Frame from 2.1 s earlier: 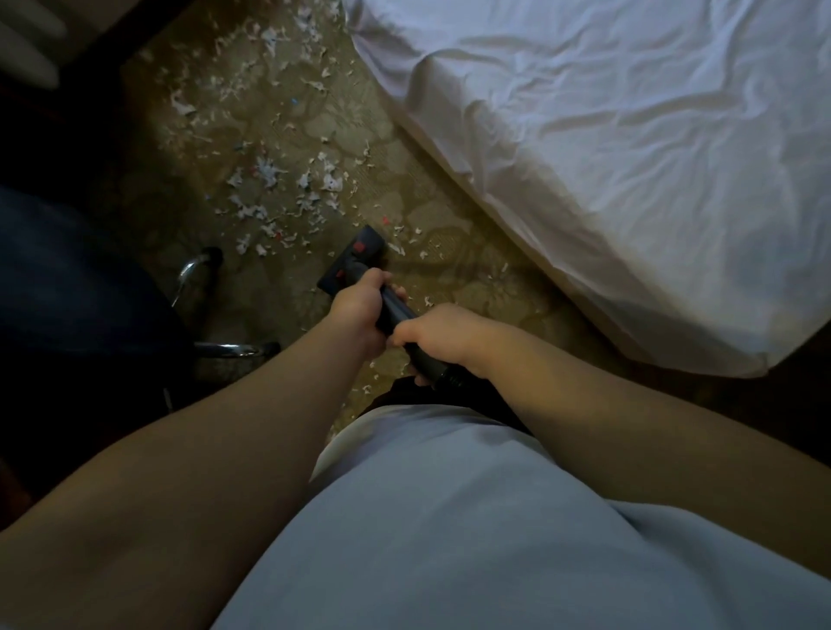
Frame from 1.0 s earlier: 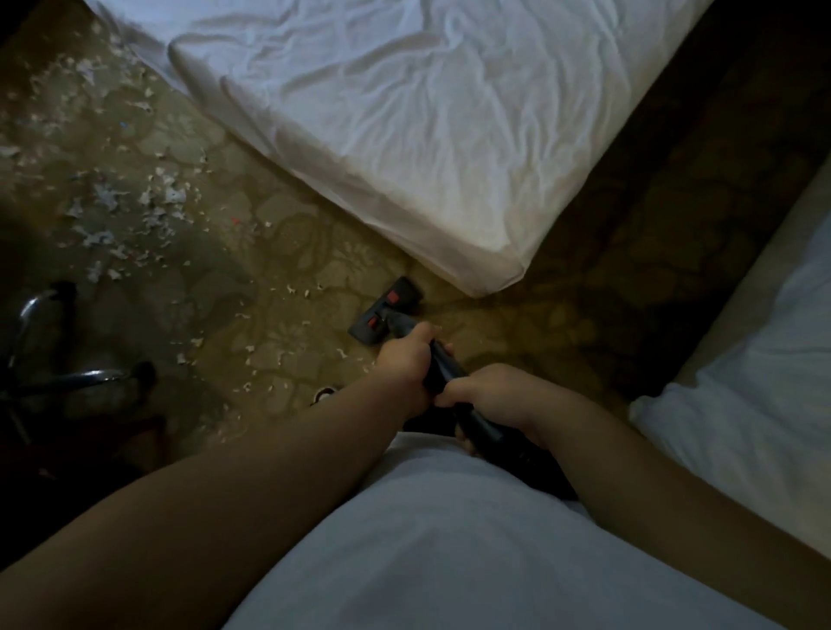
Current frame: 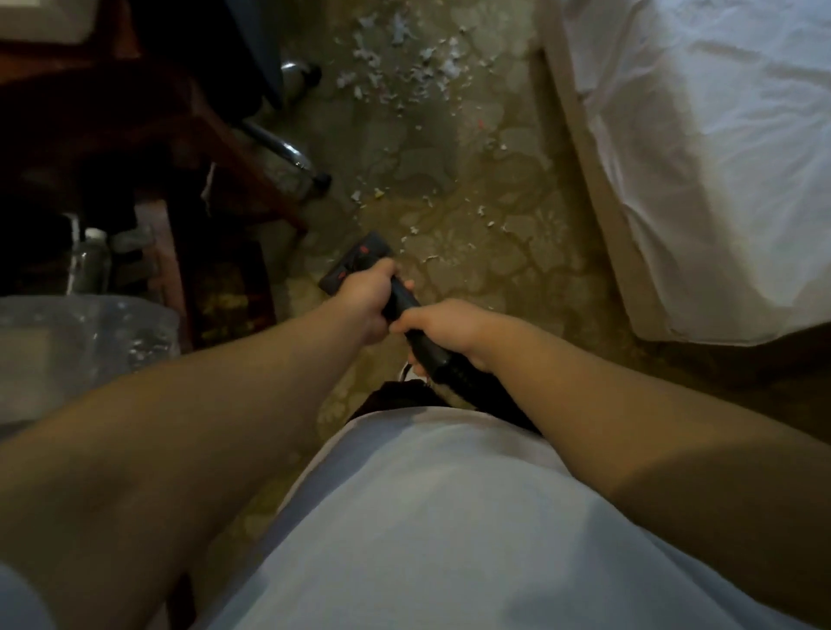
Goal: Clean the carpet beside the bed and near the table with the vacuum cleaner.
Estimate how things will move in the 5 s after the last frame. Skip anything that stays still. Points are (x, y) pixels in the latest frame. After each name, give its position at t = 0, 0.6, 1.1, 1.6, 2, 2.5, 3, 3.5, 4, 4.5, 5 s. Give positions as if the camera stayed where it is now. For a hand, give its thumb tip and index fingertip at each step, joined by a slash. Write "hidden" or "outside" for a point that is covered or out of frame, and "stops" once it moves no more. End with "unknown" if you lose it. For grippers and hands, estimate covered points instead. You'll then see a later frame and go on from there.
black vacuum cleaner wand with floor head and hose: (401, 301) (411, 359) (582, 437) (468, 468) (334, 498) (450, 485) (658, 567) (646, 582) (361, 597) outside outside
left hand: (402, 269)/(405, 276) (404, 325)/(406, 330) (556, 398)/(554, 398) (448, 424)/(456, 432) (325, 454)/(331, 459) (448, 442)/(449, 442) (645, 517)/(639, 514) (631, 531)/(633, 532) (347, 545)/(354, 555) outside (143, 619)/(156, 620)
right hand: (392, 328)/(403, 342) (413, 393)/(428, 404) (604, 489)/(614, 494) (474, 516)/(486, 519) (326, 546)/(346, 543) (437, 532)/(444, 530) (670, 629)/outside outside outside outside outside

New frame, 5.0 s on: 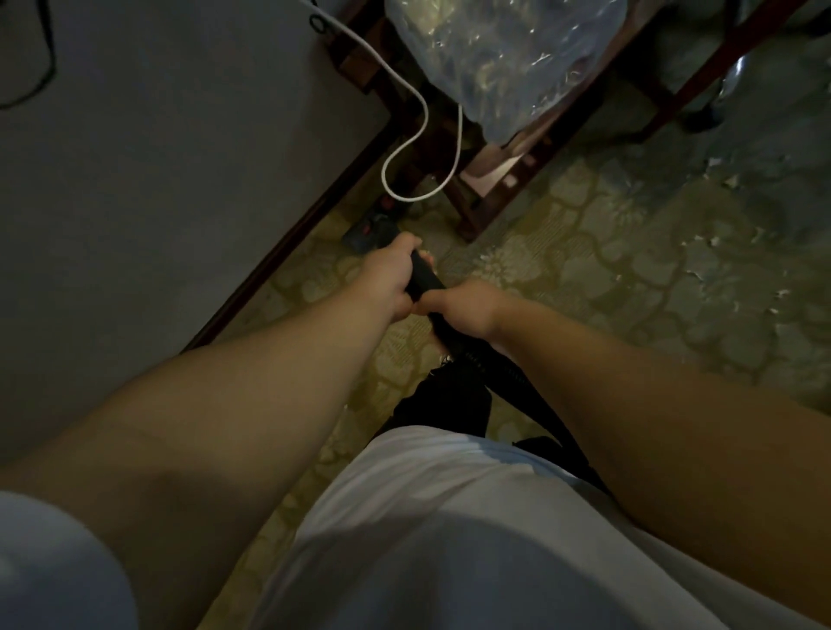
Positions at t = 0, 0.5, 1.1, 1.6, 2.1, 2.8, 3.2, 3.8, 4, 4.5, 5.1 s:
black vacuum cleaner wand with floor head and hose: (422, 279) (551, 388) (671, 566) (515, 610) outside (464, 605) (726, 594) (707, 494) (650, 415) (721, 359) outside
left hand: (421, 243)/(423, 255) (552, 346)/(550, 355) (667, 514)/(669, 523) (506, 554)/(510, 569) (292, 586)/(298, 601) (463, 559)/(464, 577) (728, 540)/(733, 556) (710, 450)/(705, 456) (653, 381)/(651, 387) (748, 335)/(741, 340) outside
right hand: (417, 311)/(430, 328) (550, 423)/(556, 442) (681, 628)/outside outside outside outside outside (713, 545)/(709, 559) (653, 454)/(643, 469) (709, 376)/(694, 392) outside/(808, 629)

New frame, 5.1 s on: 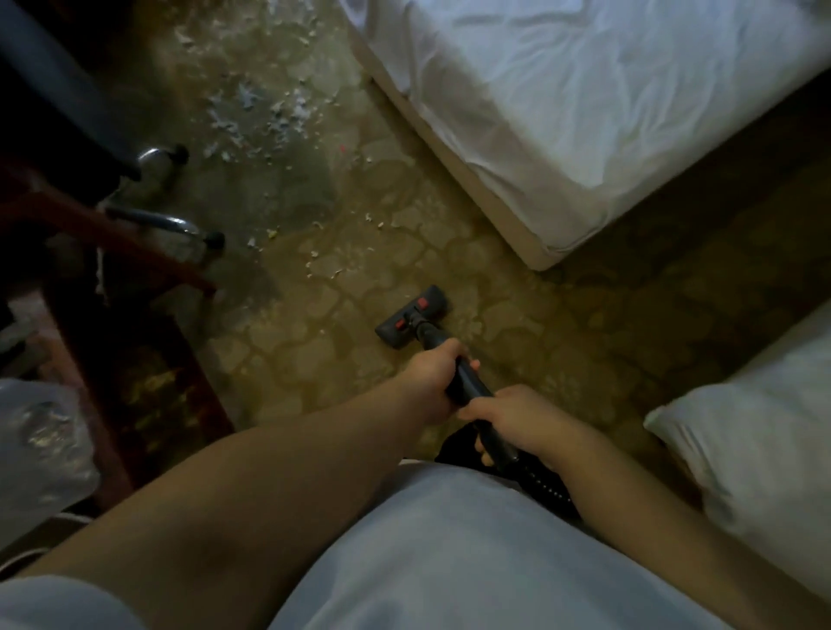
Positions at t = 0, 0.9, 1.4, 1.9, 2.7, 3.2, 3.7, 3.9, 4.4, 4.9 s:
black vacuum cleaner wand with floor head and hose: (466, 383) (470, 303) (307, 195) (305, 170) (477, 276) (503, 290) (246, 147) (194, 128) (224, 158) (348, 244)
left hand: (466, 355)/(467, 359) (468, 279)/(469, 284) (312, 179)/(314, 188) (314, 154)/(317, 166) (483, 252)/(481, 254) (503, 265)/(502, 266) (255, 133)/(253, 131) (204, 109)/(204, 109) (233, 139)/(232, 139) (345, 222)/(344, 220)
right hand: (458, 415)/(471, 427) (466, 320)/(476, 331) (288, 201)/(305, 219) (282, 173)/(297, 194) (474, 300)/(477, 313) (505, 318)/(509, 326) (232, 158)/(244, 174) (178, 143)/(190, 157) (208, 176)/(219, 184) (351, 273)/(362, 281)

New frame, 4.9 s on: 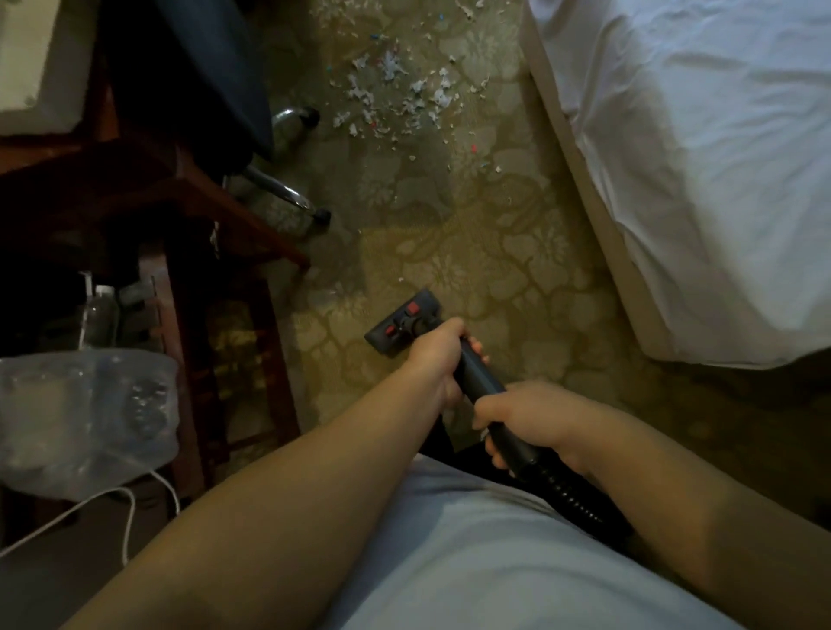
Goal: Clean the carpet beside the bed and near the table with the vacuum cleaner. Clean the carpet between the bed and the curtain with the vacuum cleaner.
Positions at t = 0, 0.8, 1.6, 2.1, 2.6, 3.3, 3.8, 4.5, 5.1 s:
black vacuum cleaner wand with floor head and hose: (474, 374) (320, 304) (331, 306) (486, 456) (501, 478) (238, 385) (236, 361) (487, 567) outside
left hand: (475, 334)/(476, 339) (329, 273)/(324, 275) (343, 279)/(335, 279) (487, 412)/(483, 416) (499, 431)/(499, 441) (243, 349)/(233, 354) (246, 329)/(239, 332) (494, 518)/(491, 527) outside
right hand: (471, 427)/(479, 432) (309, 339)/(322, 343) (319, 341)/(335, 349) (488, 512)/(500, 517) (515, 543)/(530, 552) (234, 426)/(253, 424) (223, 399)/(246, 403) (471, 627)/outside outside

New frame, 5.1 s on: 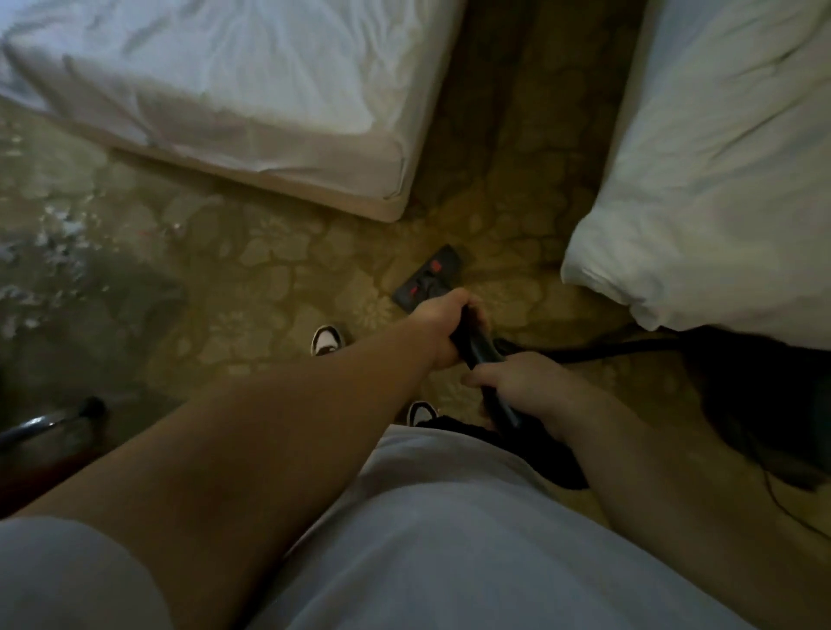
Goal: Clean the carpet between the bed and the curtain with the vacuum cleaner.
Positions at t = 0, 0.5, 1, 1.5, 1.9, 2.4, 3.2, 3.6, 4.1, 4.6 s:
black vacuum cleaner wand with floor head and hose: (473, 343) (381, 231) (384, 234) (462, 339) (402, 326) (280, 236) outside outside outside outside
left hand: (480, 305)/(478, 310) (401, 214)/(400, 221) (402, 221)/(401, 227) (469, 313)/(470, 317) (406, 296)/(399, 298) (292, 212)/(287, 218) (3, 103)/(0, 105) outside outside outside
right hand: (463, 380)/(476, 396) (363, 248)/(366, 267) (357, 249)/(365, 270) (449, 371)/(459, 386) (393, 366)/(412, 375) (255, 260)/(288, 270) outside/(14, 143) outside outside outside

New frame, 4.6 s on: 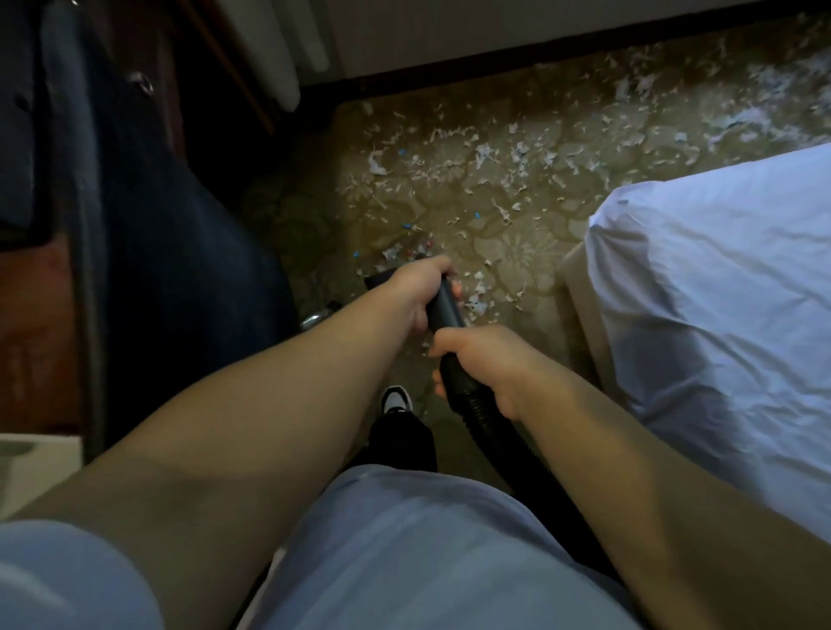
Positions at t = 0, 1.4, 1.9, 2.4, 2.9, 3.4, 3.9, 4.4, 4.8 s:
black vacuum cleaner wand with floor head and hose: (443, 308) (677, 475) (544, 280) (445, 130) (436, 140) (520, 254) (627, 343) (567, 284) (507, 214)
left hand: (457, 278)/(456, 281) (688, 441)/(693, 444) (553, 257)/(555, 258) (460, 111)/(460, 110) (453, 124)/(452, 122) (531, 237)/(531, 236) (640, 327)/(640, 329) (577, 263)/(580, 263) (520, 197)/(520, 198)
right hand: (428, 357)/(434, 354) (678, 532)/(671, 536) (534, 311)/(532, 319) (425, 149)/(427, 163) (418, 162)/(416, 174) (510, 290)/(504, 295) (618, 384)/(604, 378) (559, 312)/(555, 321) (494, 247)/(497, 246)

